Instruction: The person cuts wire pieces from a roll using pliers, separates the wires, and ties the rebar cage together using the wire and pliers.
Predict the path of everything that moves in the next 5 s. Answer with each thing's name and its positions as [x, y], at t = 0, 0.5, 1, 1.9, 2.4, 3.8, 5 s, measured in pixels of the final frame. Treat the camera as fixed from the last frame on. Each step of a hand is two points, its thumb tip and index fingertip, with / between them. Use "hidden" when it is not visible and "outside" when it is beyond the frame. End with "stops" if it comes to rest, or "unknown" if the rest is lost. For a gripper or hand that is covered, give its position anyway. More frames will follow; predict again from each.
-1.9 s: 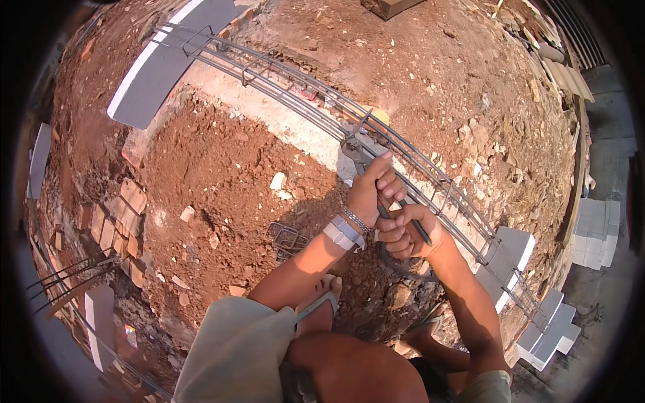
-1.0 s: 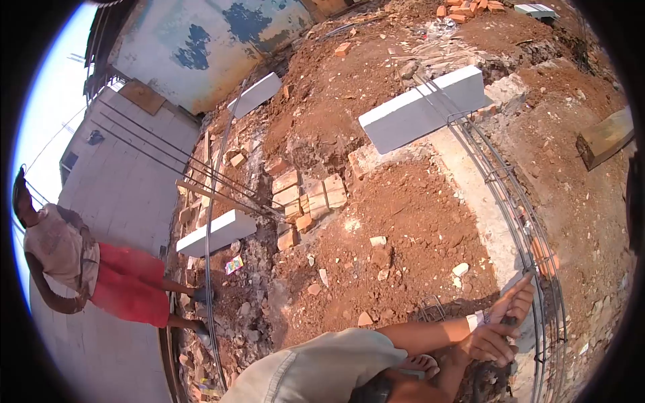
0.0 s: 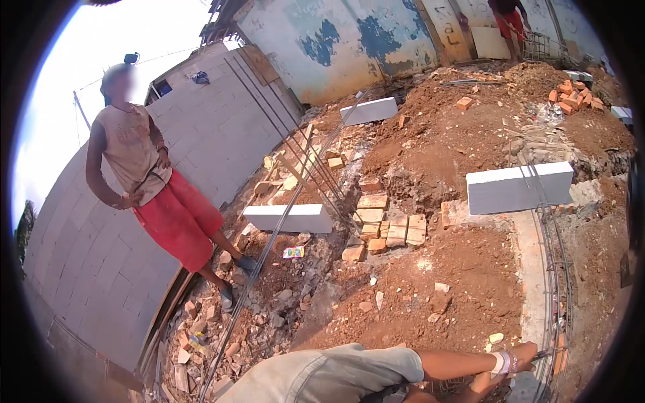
long-handled metal pliers: [530, 360] [529, 368] [529, 373] [514, 377] [519, 380] [522, 372] [525, 373]
left hand: [529, 368]/[523, 360] [548, 366]/[537, 369] [547, 360]/[539, 379] [543, 355]/[535, 358] [531, 361]/[528, 378] [536, 367]/[529, 387] [510, 351]/[504, 366]
right hand: [489, 360]/[492, 356] [503, 397]/[500, 392] [506, 382]/[497, 380] [511, 397]/[503, 373] [513, 386]/[510, 377] [502, 384]/[504, 372] [518, 377]/[520, 372]

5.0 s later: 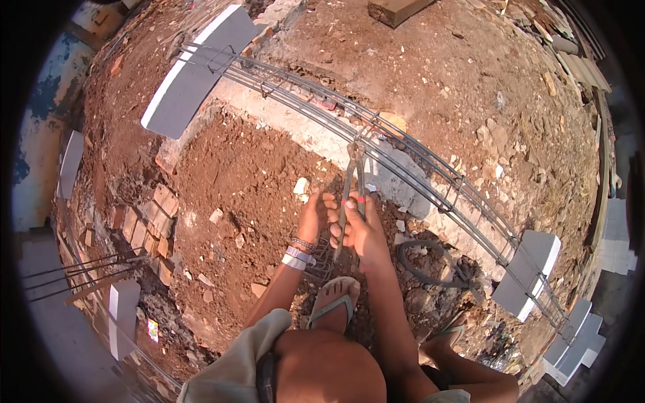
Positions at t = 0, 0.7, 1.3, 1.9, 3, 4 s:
long-handled metal pliers: [352, 193] [355, 184] [329, 202] [321, 200] [399, 256] [366, 197]
left hand: [315, 189]/[332, 201] [322, 180]/[336, 187] [344, 164]/[339, 177] [326, 163]/[324, 181] [344, 140]/[352, 156] [346, 157]/[337, 174]
right hand: [348, 206]/[346, 198] [337, 210]/[350, 212] [332, 235]/[300, 253] [324, 241]/[316, 257] [406, 252]/[398, 248] [365, 214]/[358, 211]

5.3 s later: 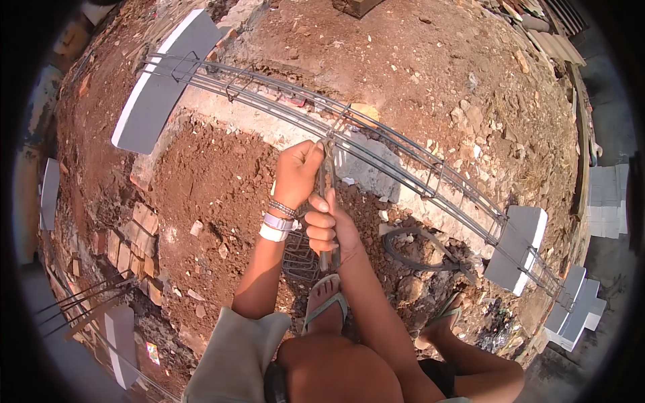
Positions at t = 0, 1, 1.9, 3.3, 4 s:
coil of dark tie wire: [421, 250] [421, 250] [421, 250] [470, 265] hidden
left hand: [322, 150]/[314, 169] [319, 152]/[314, 174] [293, 169]/[293, 190] [452, 222]/[432, 230] unknown
right hand: [321, 198]/[314, 216] [331, 198]/[326, 192] [318, 215]/[319, 216] [434, 358]/[439, 358] [447, 259]/[390, 97]

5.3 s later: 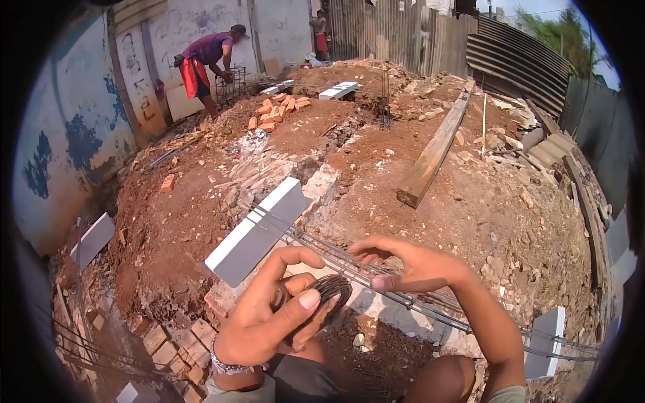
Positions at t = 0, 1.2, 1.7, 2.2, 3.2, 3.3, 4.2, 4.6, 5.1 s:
coil of dark tie wire: [326, 295] [301, 283] [322, 282] [309, 281] [302, 275] [301, 275] [302, 282] stops
left hand: [316, 290]/[317, 263] [267, 272]/[271, 257] [293, 260]/[279, 246] [287, 261]/[277, 254] [287, 252]/[250, 237] [284, 253]/[256, 237] [291, 254]/[254, 243] [290, 255]/[256, 243] [294, 253]/[262, 241]
right hand: [371, 280]/[358, 255] [297, 283]/[285, 263] [317, 268]/[305, 258] [299, 262]/[297, 263] [299, 252]/[291, 250] [296, 252]/[286, 248] [305, 251]/[301, 255] [306, 251]/[298, 254] [306, 244]/[293, 249]

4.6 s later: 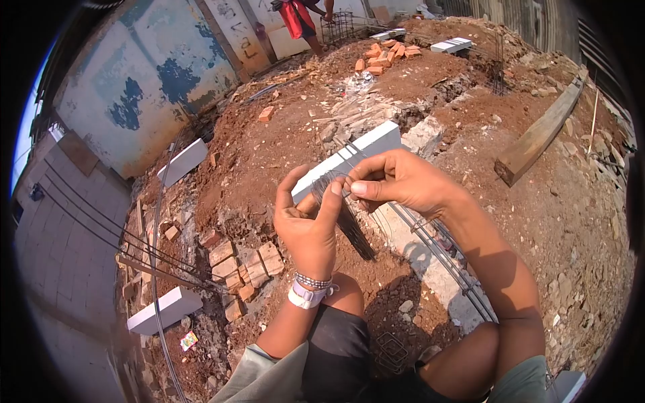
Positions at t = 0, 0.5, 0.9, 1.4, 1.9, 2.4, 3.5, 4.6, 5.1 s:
coil of dark tie wire: [347, 219] [349, 220] [351, 221] [363, 221] [373, 223] [375, 242] [355, 268] stops
thin strand of tie wire: hidden hidden hidden [383, 205] [377, 189] [370, 74] hidden [386, 188] [431, 147]
left hand: [335, 186]/[307, 168] [340, 185]/[311, 167] [337, 185]/[310, 167] [358, 191]/[348, 176] [363, 193]/[346, 181] [363, 190]/[372, 189] [381, 295]/[376, 294] [330, 109]/[337, 122] [395, 55]/[399, 69]
right hand: [354, 186]/[349, 189] [355, 179]/[346, 182] [362, 194]/[352, 185] [360, 174]/[364, 193] [357, 171]/[354, 181] [423, 87]/[381, 98] unknown

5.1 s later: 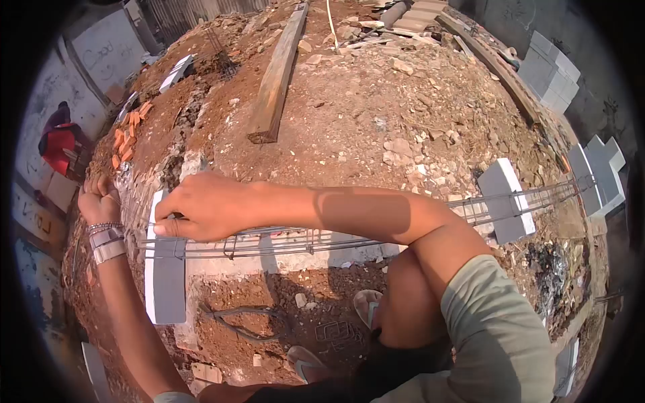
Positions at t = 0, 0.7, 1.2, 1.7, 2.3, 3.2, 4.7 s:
thin strand of tie wire: [141, 214] hidden hidden hidden hidden hidden [107, 190]
left hand: [88, 163]/[94, 174] [125, 149]/[133, 158] [105, 175]/[113, 182] [84, 217]/[92, 221] [79, 235]/[88, 240] [106, 206]/[109, 211] [62, 191]/[61, 188]
right hand: [176, 229]/[174, 218] [187, 174]/[186, 178] [172, 175]/[171, 175] [193, 163]/[193, 158] [214, 155]/[216, 150] [205, 165]/[217, 151] [125, 180]/[135, 170]

